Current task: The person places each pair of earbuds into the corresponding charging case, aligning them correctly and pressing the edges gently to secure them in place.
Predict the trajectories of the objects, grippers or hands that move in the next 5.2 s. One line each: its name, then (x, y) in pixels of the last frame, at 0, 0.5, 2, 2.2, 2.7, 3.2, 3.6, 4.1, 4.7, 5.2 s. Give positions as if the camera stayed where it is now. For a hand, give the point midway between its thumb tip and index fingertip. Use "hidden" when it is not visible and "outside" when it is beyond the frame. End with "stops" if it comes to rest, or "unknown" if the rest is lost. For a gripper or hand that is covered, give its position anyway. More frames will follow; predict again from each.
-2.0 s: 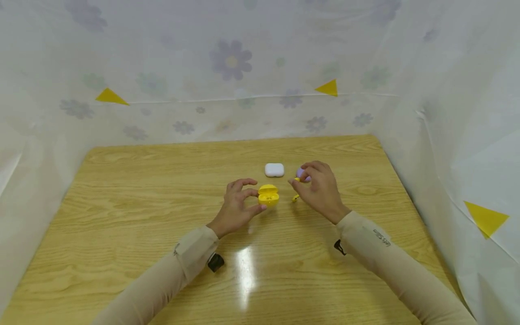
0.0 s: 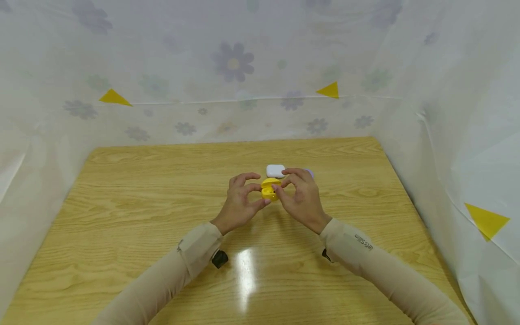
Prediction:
yellow earbud: (296, 199) (296, 199) (296, 199) (295, 200) (295, 200) (294, 201) (294, 189) (291, 173) (273, 180) (270, 181)
right hand: (281, 188) (280, 190) (299, 197) (297, 200) (297, 201) (295, 202) (297, 191) (292, 177) (277, 182) (273, 186)

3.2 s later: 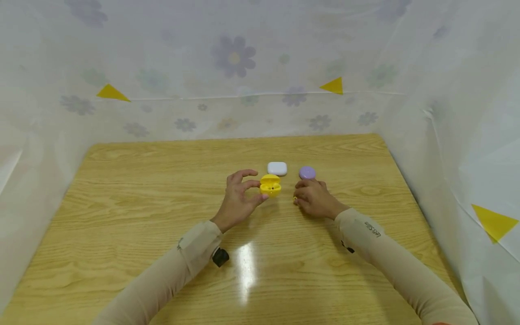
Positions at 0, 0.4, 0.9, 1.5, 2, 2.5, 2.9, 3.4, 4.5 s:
yellow earbud: (296, 200) (296, 188) (293, 172) (275, 179) (271, 180) (270, 181) (269, 183) (269, 185) hidden
right hand: (296, 201) (298, 189) (294, 177) (278, 181) (274, 185) stops

